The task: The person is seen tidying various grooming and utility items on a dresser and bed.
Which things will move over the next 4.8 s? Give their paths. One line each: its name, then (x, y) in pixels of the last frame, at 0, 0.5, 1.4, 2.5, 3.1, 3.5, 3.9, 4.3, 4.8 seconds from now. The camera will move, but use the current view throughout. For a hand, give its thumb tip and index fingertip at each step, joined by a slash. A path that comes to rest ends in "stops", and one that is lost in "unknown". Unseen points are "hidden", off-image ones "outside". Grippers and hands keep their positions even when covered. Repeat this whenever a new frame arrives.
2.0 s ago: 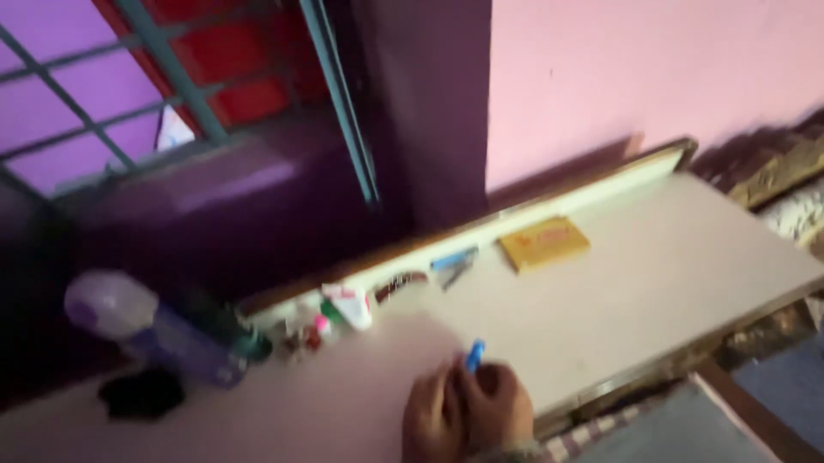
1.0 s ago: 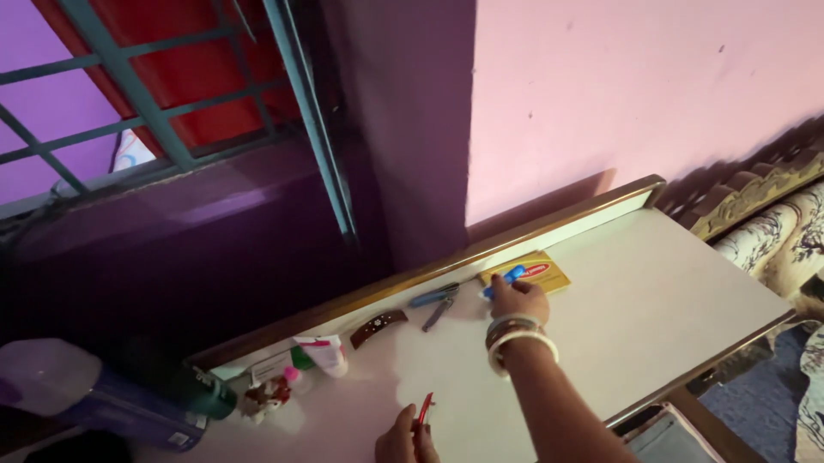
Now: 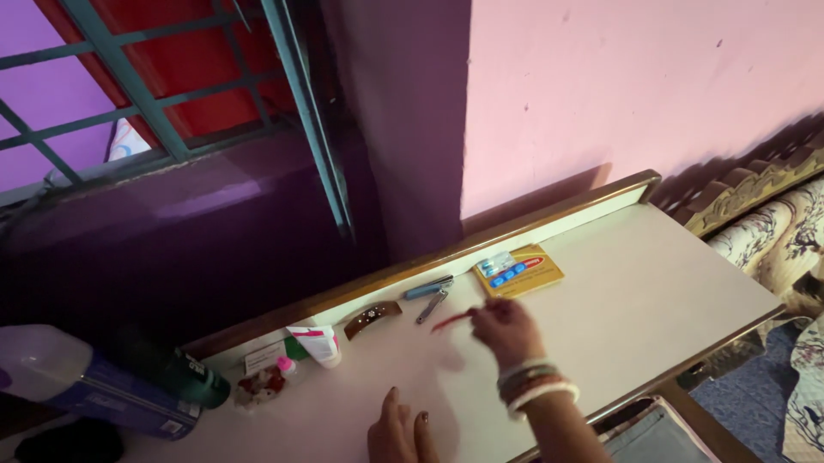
red hair clip: (452, 320) (448, 307) (381, 339) (375, 332) stops
left hand: (422, 416)/(393, 393) (426, 417)/(403, 395) (428, 424)/(403, 396) (413, 429)/(396, 398) (419, 441)/(405, 405) outside/(422, 434) outside outside outside
right hand: (478, 310)/(483, 302) (471, 303)/(475, 290) (399, 332)/(401, 325) (433, 436)/(440, 405) (426, 435)/(430, 409) (428, 459)/(429, 421) outside outside outside

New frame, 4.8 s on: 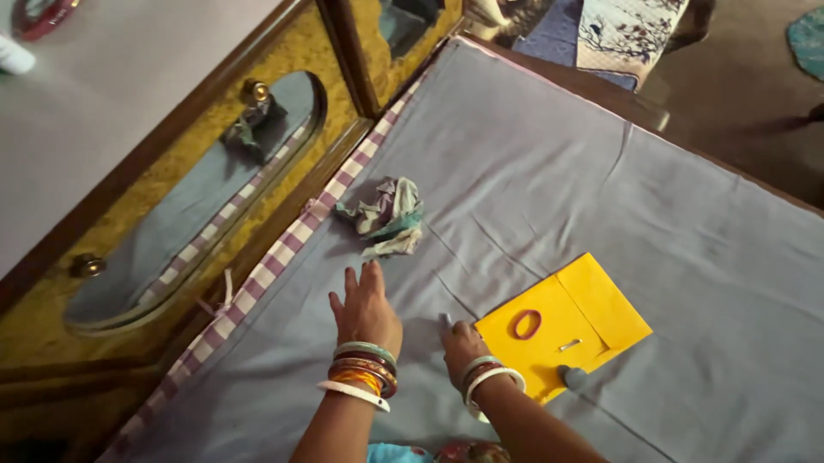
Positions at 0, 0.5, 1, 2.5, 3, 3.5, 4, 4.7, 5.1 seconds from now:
yellow envelope: (563, 329) (563, 329) (563, 329) (570, 309) (526, 227) (216, 180) (195, 155) (137, 175) (240, 216)
small grey spool: (447, 322) (523, 239) (523, 239) hidden hidden hidden hidden hidden hidden
left hand: (379, 302)/(372, 260) (386, 299)/(375, 268) (390, 303)/(379, 274) (397, 301)/(382, 277) (331, 250)/(314, 237) (50, 198)/(94, 139) (27, 207)/(70, 149) outside/(15, 134) (137, 191)/(176, 178)
right hand: (454, 352)/(443, 331) (514, 324)/(518, 292) (551, 306)/(553, 298) (595, 323)/(600, 324) (589, 252)/(595, 234) (373, 242)/(346, 220) (357, 237)/(330, 216) (292, 216)/(220, 150) (321, 153)/(315, 174)

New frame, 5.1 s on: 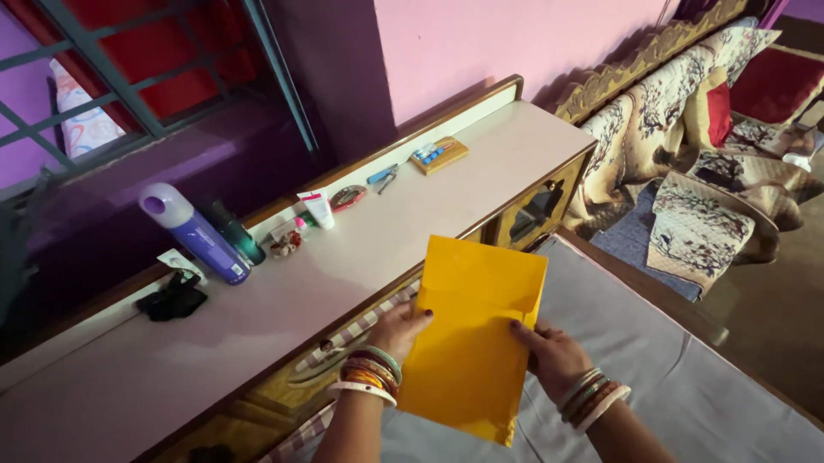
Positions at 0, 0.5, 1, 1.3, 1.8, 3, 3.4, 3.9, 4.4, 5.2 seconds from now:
yellow envelope: (471, 338) (470, 352) (475, 353) (477, 357) (478, 362) (553, 394) (511, 386) (445, 339) (384, 350) (391, 376)
dark grey curved plastic piece: hidden hidden hidden hidden hidden hidden (585, 365) (506, 314) (401, 283) (356, 205)
left hand: (429, 315)/(434, 309) (441, 326)/(445, 320) (444, 323)/(448, 309) (446, 315)/(446, 315) (452, 315)/(449, 313) (523, 332)/(518, 345) (478, 336)/(479, 328) (407, 329)/(405, 327) (341, 345)/(339, 345) (345, 361)/(343, 363)
right hand: (517, 322)/(504, 327) (528, 324)/(541, 292) (543, 308)/(537, 309) (545, 313)/(539, 321) (544, 327)/(535, 334) (609, 370)/(599, 371) (605, 344)/(585, 349) (522, 317)/(513, 312) (397, 290)/(392, 287) (412, 274)/(407, 271)

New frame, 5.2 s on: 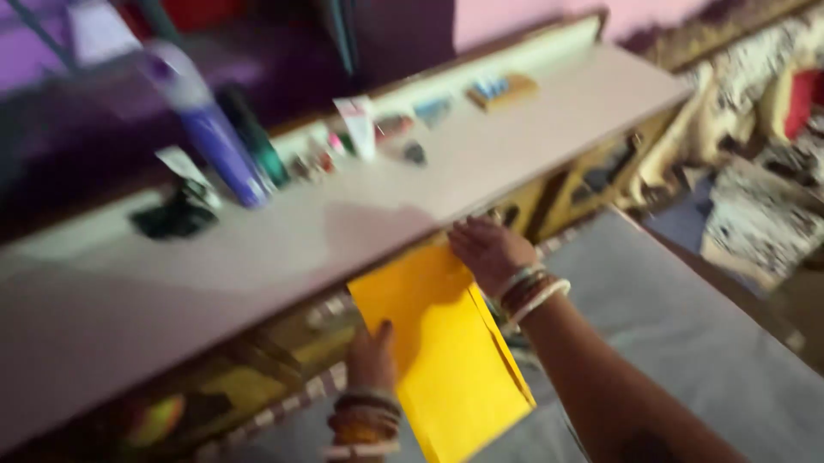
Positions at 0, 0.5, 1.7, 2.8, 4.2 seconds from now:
yellow envelope: (442, 350) (447, 392) (457, 433) (525, 445) (521, 445)
pink hair tie: hidden hidden (685, 423) (570, 393) (537, 341)
left hand: (390, 325)/(385, 328) (426, 357)/(421, 356) (455, 398)/(450, 403) (578, 391)/(566, 392) (528, 344)/(539, 350)
right hand: (485, 231)/(474, 229) (588, 383)/(585, 370) (673, 434)/(679, 426) (649, 428)/(642, 424) (557, 344)/(536, 338)

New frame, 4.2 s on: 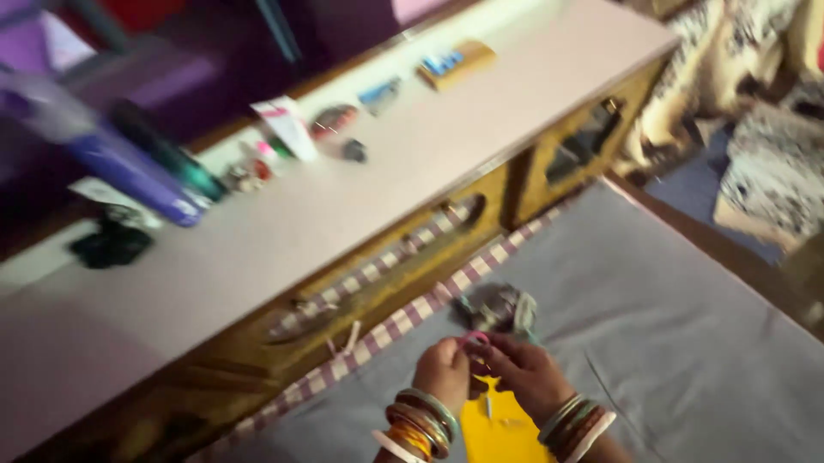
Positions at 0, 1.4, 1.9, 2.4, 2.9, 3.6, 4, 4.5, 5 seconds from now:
yellow envelope: (502, 431) (502, 431) (502, 431) (502, 431) (502, 431) (502, 431) (502, 431) (500, 416) (549, 311)
pink hair tie: (475, 343) (375, 128) (339, 125) stops
crumpled grey-green cloth: (497, 310) (497, 310) (497, 310) (497, 310) (493, 307) (494, 374) (485, 359) (494, 364) (510, 258)
left hand: (464, 348)/(477, 353) (307, 221)/(305, 222) (298, 211)/(298, 213) (294, 205)/(292, 208) (299, 208)/(297, 209) stops
right hand: (489, 350)/(473, 340) (372, 116)/(375, 121) (362, 135)/(366, 130) (448, 244)/(448, 237) (460, 316)/(467, 290) (497, 377)/(492, 358) (486, 352)/(504, 325) (518, 354)/(527, 352) (520, 253)/(534, 234)

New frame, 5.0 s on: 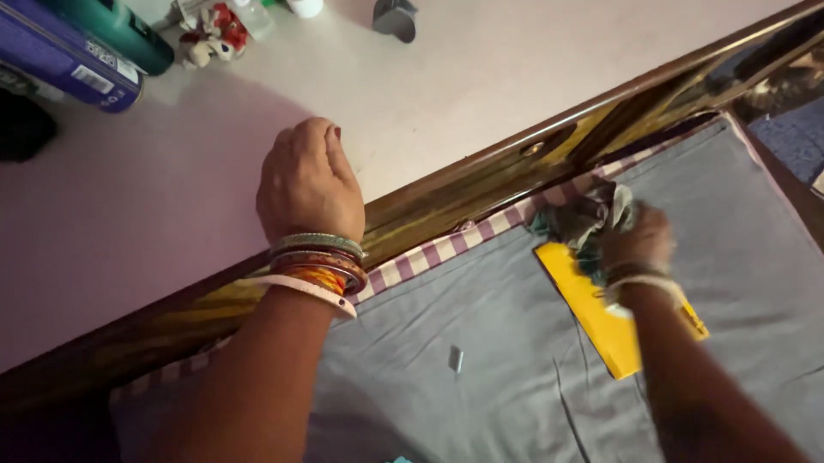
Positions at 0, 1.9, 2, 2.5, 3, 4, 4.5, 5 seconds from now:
yellow envelope: (618, 302) (639, 299) (639, 299) (639, 299) (639, 299) (663, 292) (720, 230) (686, 224)
crumpled grey-green cloth: (586, 225) (706, 225) (706, 225) (622, 245) (746, 199) stops
left hand: (333, 133)/(328, 130) (548, 201)/(539, 163) (593, 216)/(583, 173) (635, 252)/(635, 212) (645, 284)/(626, 236) (588, 290)/(568, 253) (585, 294)/(568, 258) (638, 277)/(628, 234)
right hand: (607, 225)/(633, 202) (585, 373)/(663, 369) (610, 370)/(663, 370) (633, 366)/(656, 368) (631, 372)/(656, 377) (714, 361)/(718, 359) (786, 305)/(792, 307) (725, 311)/(772, 309)

